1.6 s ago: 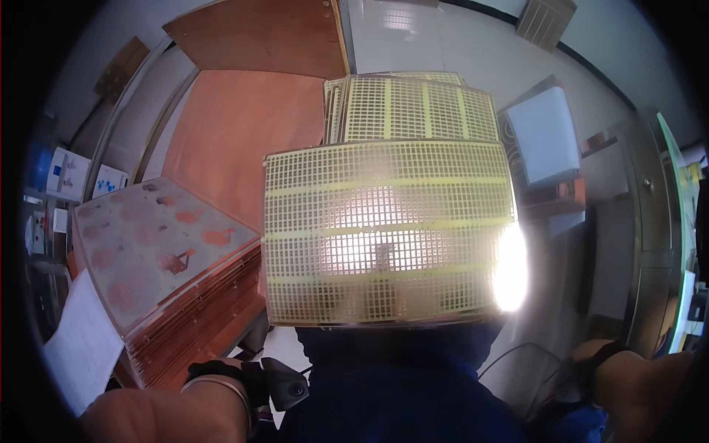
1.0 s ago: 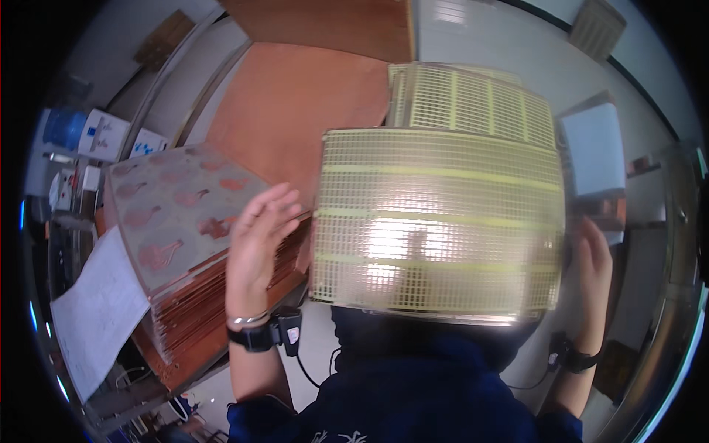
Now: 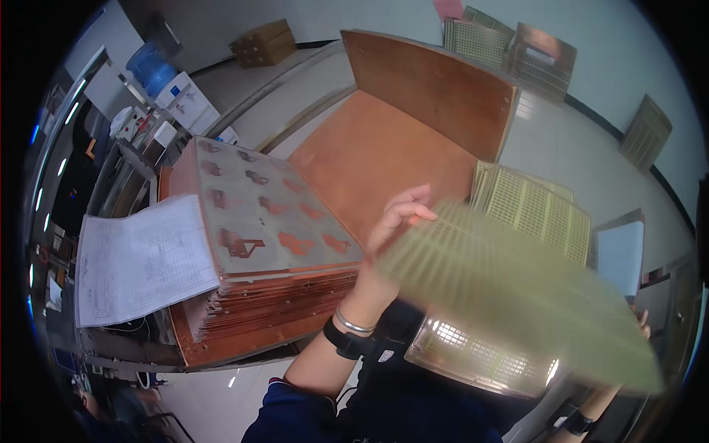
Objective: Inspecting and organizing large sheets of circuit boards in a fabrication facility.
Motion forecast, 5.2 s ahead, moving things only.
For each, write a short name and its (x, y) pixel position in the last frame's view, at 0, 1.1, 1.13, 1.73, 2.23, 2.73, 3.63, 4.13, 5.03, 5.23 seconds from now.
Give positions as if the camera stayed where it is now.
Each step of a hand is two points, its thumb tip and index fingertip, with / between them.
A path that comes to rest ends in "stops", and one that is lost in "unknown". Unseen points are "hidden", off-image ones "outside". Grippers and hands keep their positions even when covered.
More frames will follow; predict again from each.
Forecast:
yellow-green circuit board sheet: (515, 290) (492, 191) (493, 191) (533, 202) (570, 175) (576, 196) (479, 125) (317, 167) (326, 206) (326, 206)
yellow-green circuit board sheet: (512, 238) (512, 238) (512, 238) (512, 238) (512, 238) (512, 238) (512, 238) (512, 238) (515, 274) (519, 273)
left hand: (426, 228)/(430, 216) (394, 223)/(411, 209) (397, 221)/(413, 207) (451, 213)/(468, 200) (485, 268)/(490, 236) (458, 256)/(465, 226) (436, 241)/(443, 225) (346, 227)/(348, 214) (429, 279)/(437, 271) (447, 285)/(457, 276)
right hand: (639, 333)/(646, 315) (557, 334)/(554, 315) (557, 334)/(554, 315) (556, 346)/(553, 328) (575, 314)/(573, 289) (564, 318)/(563, 289) (508, 253)/(500, 228) (565, 285)/(571, 263) (542, 348)/(551, 325) (543, 347)/(553, 325)

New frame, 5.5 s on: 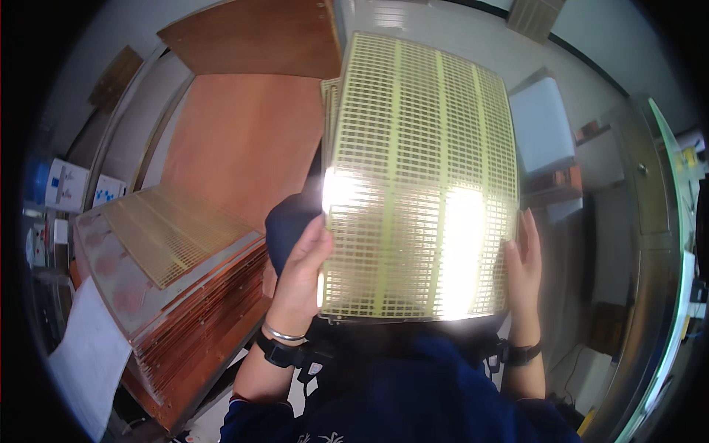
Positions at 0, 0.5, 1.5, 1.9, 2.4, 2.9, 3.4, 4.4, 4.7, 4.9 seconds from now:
yellow-green circuit board sheet: (421, 179) (436, 138) (422, 165) (422, 148) (408, 184) (390, 136) (385, 97) (438, 116) (448, 105) (445, 117)
left hand: (326, 232)/(341, 212) (259, 207)/(305, 173) (237, 212)/(246, 193) (193, 220)/(195, 198) (196, 179)/(225, 150) (264, 193)/(299, 165) (304, 197)/(312, 169) (263, 194)/(288, 162) (321, 199)/(333, 168) (309, 197)/(314, 164)
right hand: (510, 240)/(524, 212) (526, 232)/(515, 205) (591, 238)/(581, 218) (575, 233)/(573, 224) (581, 219)/(584, 195) (552, 200)/(537, 181) (531, 201)/(516, 175) (541, 216)/(526, 190) (507, 218)/(498, 189) (542, 216)/(528, 192)

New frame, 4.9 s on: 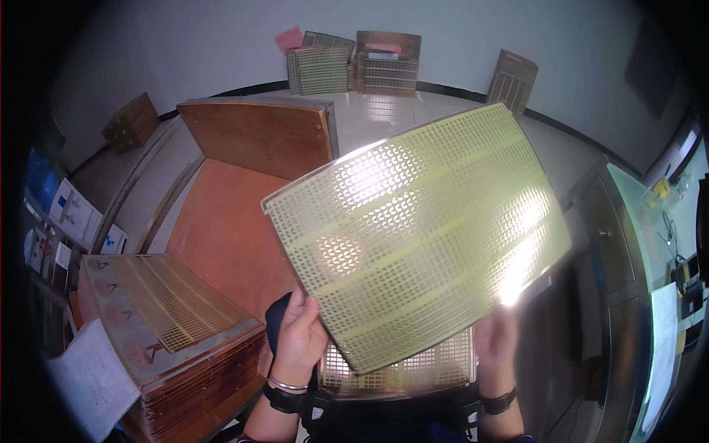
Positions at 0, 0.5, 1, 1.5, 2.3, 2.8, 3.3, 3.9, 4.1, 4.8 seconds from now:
yellow-green circuit board sheet: (419, 235) (402, 275) (405, 282) (422, 340) (409, 197) (412, 197) (412, 207) (445, 207) (428, 220) (409, 289)
left hand: (310, 299)/(313, 273) (247, 299)/(254, 287) (235, 300)/(246, 290) (200, 284)/(205, 268) (299, 286)/(323, 255) (305, 288)/(304, 241) (300, 287)/(296, 237) (284, 282)/(322, 258) (323, 289)/(326, 261) (244, 295)/(250, 285)
right hand: (507, 303)/(494, 285) (550, 315)/(540, 297) (532, 320)/(522, 302) (545, 294)/(548, 284) (506, 283)/(497, 260) (562, 287)/(557, 261) (566, 293)/(559, 270) (501, 301)/(494, 278) (498, 308)/(483, 287) (531, 301)/(521, 286)

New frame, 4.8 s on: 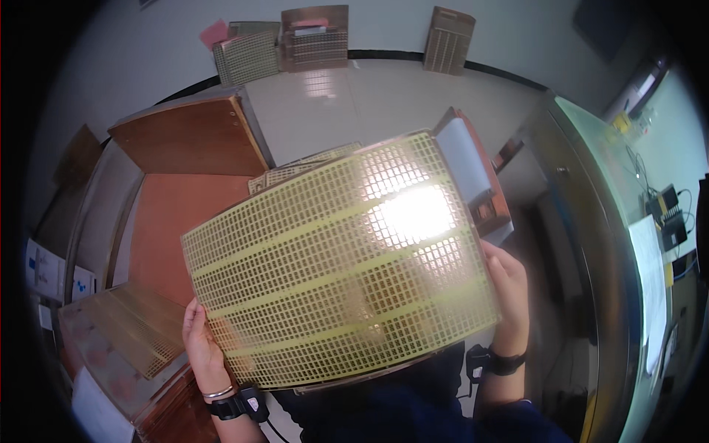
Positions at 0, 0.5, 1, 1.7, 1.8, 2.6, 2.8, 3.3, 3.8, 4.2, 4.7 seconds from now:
yellow-green circuit board sheet: (343, 266) (350, 248) (308, 281) (266, 236) (267, 236) (199, 245) (158, 234) (136, 334) stops
yellow-green circuit board sheet: (339, 360) (339, 360) (339, 360) (339, 360) (339, 360) (339, 360) (339, 360) (339, 360) (339, 360) (314, 279) (323, 278)
left hand: (198, 305)/(202, 293) (167, 305)/(173, 289) (156, 292)/(171, 267) (204, 308)/(201, 284) (204, 307)/(201, 285) (190, 298)/(189, 283) (183, 306)/(175, 299) (218, 318)/(231, 301) (248, 323)/(263, 317) (276, 327)/(285, 317) (288, 321)/(295, 308)
right hand: (493, 255)/(479, 239) (490, 254)/(485, 236) (495, 248)/(487, 228) (417, 264)/(404, 241) (415, 267)/(400, 244) (332, 281)/(322, 277) (265, 251)/(264, 252) (207, 325)/(199, 313) (417, 239)/(410, 222) (426, 300)/(420, 277) (436, 294)/(436, 268)

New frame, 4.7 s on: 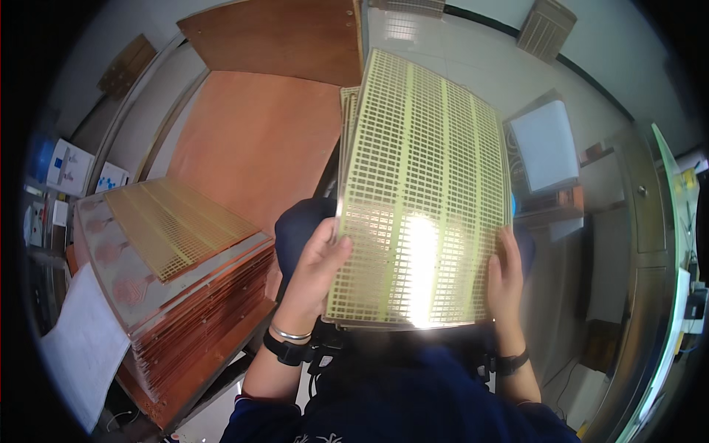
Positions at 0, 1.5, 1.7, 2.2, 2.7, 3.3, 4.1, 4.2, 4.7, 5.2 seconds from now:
yellow-green circuit board sheet: (423, 194) (427, 169) (441, 148) (421, 209) (421, 135) (409, 116) (345, 127) (330, 124) (379, 129) (424, 170)
left hand: (348, 239)/(357, 227) (222, 221)/(236, 201) (190, 224)/(204, 200) (214, 193)/(231, 166) (295, 198)/(333, 175) (307, 203)/(327, 185) (209, 240)/(229, 201) (211, 255)/(233, 210) (282, 243)/(284, 209) (252, 221)/(259, 197)
right hand: (497, 258)/(505, 232) (582, 244)/(569, 228) (576, 240)/(575, 228) (576, 228)/(570, 204) (553, 214)/(537, 193) (552, 222)/(537, 195) (466, 231)/(456, 200) (438, 240)/(428, 207) (519, 208)/(506, 186) (593, 233)/(586, 213)

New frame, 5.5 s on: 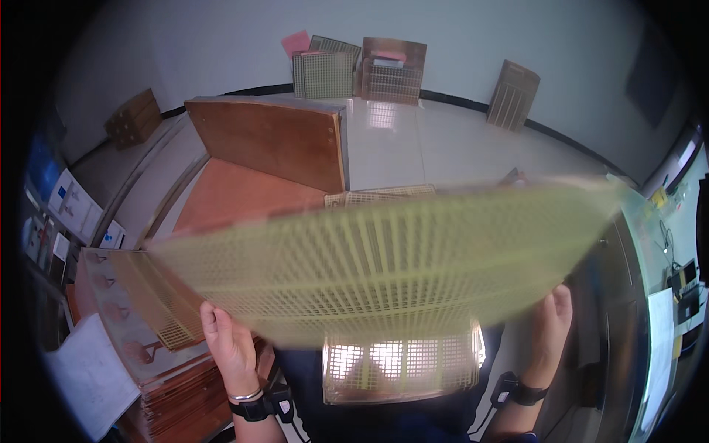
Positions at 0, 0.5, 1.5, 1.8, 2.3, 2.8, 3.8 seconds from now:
yellow-green circuit board sheet: (388, 266) (377, 301) (320, 223) (309, 217) (261, 229) (209, 228) (181, 303)
left hand: (217, 310)/(222, 293) (230, 285)/(251, 271) (277, 308)/(269, 278) (271, 312)/(263, 281) (239, 291)/(232, 269) (257, 312)/(267, 298) (316, 346)/(328, 343)
right hand: (545, 295)/(546, 286) (529, 300)/(526, 288) (456, 330)/(445, 309) (451, 329)/(437, 318) (385, 305)/(376, 312) (259, 269)/(262, 275) (464, 334)/(464, 314)

